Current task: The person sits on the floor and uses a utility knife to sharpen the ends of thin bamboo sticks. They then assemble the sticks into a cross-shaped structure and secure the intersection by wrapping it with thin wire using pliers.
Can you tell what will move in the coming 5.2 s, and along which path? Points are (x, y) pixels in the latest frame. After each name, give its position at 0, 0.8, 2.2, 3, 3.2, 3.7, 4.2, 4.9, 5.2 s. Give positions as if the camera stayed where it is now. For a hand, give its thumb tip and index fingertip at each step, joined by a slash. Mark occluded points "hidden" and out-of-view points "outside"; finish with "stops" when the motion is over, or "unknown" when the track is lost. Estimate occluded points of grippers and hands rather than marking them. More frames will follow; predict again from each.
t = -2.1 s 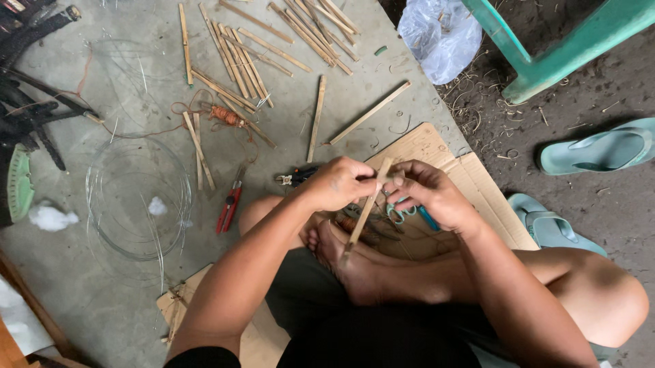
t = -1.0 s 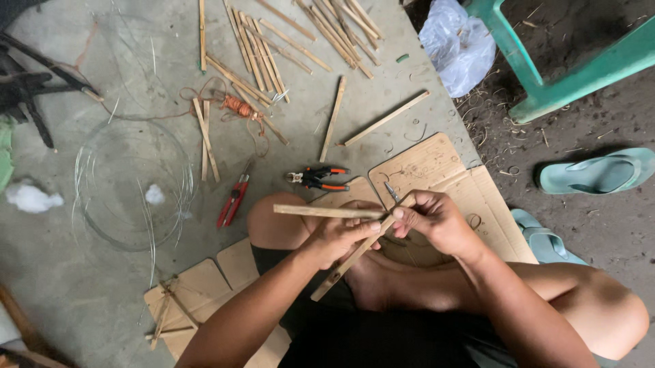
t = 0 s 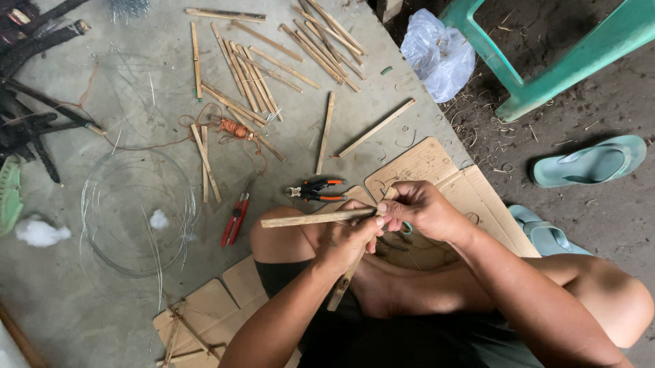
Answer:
bamboo stick with dark knot: (361, 250) (362, 249) (351, 224) (360, 241) (363, 239) (367, 244) (362, 236) (373, 258) (375, 261)
plain flat bamboo stick: (319, 218) (325, 213) (308, 200) (329, 207) (330, 206) (334, 208) (328, 202) (349, 213) (354, 217)
thin orange string: hidden hidden hidden (403, 216) (395, 215) (389, 209) (394, 211) (407, 218) (409, 219)
left hand: (379, 218)/(377, 218) (379, 216)/(383, 214) (362, 198)/(356, 195) (377, 214)/(374, 212) (378, 208)/(373, 206) (387, 209)/(381, 205) (381, 203)/(374, 201) (399, 229)/(395, 224) (402, 238)/(399, 234)
right hand: (384, 206)/(384, 212) (382, 207)/(386, 216) (451, 267)/(451, 266) (444, 232)/(430, 226) (412, 226)/(409, 219) (397, 225)/(397, 213) (416, 223)/(414, 216) (424, 209)/(420, 204) (425, 204)/(418, 199)

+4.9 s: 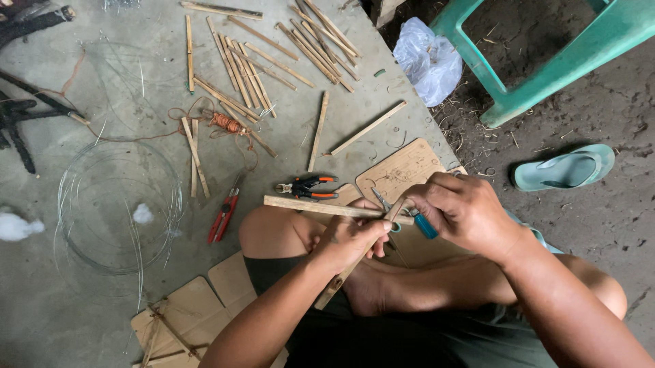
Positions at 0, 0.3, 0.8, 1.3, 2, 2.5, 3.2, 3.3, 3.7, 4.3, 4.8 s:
bamboo stick with dark knot: (361, 255) (364, 257) (352, 251) (347, 255) (335, 236) (347, 257) (335, 242) (334, 246) (356, 257) (330, 222) (278, 214)
plain flat bamboo stick: (338, 210) (343, 213) (325, 204) (331, 206) (309, 192) (334, 212) (313, 197) (316, 195) (336, 222) (315, 182) (340, 179)
thin orange string: (399, 212) (401, 212) hidden hidden (363, 224) (389, 223) (364, 226) (367, 228) (376, 235) (358, 226) (367, 225)
left hand: (387, 225)/(383, 221) (391, 234)/(387, 230) (377, 223)/(372, 219) (381, 232)/(374, 227) (364, 209)/(356, 206) (382, 244)/(374, 239) (365, 216)/(356, 212) (367, 221)/(357, 217) (375, 254)/(372, 247) (355, 216)/(356, 210) (337, 221)/(328, 218)
right hand: (415, 203)/(411, 197) (416, 197)/(410, 192) (386, 214)/(382, 217) (418, 230)/(397, 217) (373, 243)/(365, 240) (415, 225)/(397, 215) (376, 244)/(368, 241) (391, 247)/(379, 239) (378, 226)/(373, 225) (364, 246)/(357, 241) (404, 242)/(392, 228)

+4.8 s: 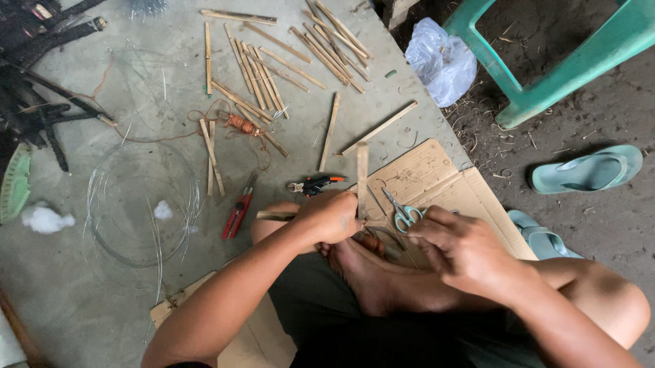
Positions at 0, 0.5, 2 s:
bamboo stick with dark knot: (302, 217) (340, 243) (341, 253)
plain flat bamboo stick: (362, 184) (411, 240) (423, 226)
thin orange string: (387, 229) (398, 218) (382, 225)
left hand: (358, 225)/(350, 222) (369, 272)/(367, 266) (370, 285)/(363, 281)
right hand: (425, 247)/(412, 233) (427, 163)/(422, 156) (385, 177)/(377, 175)

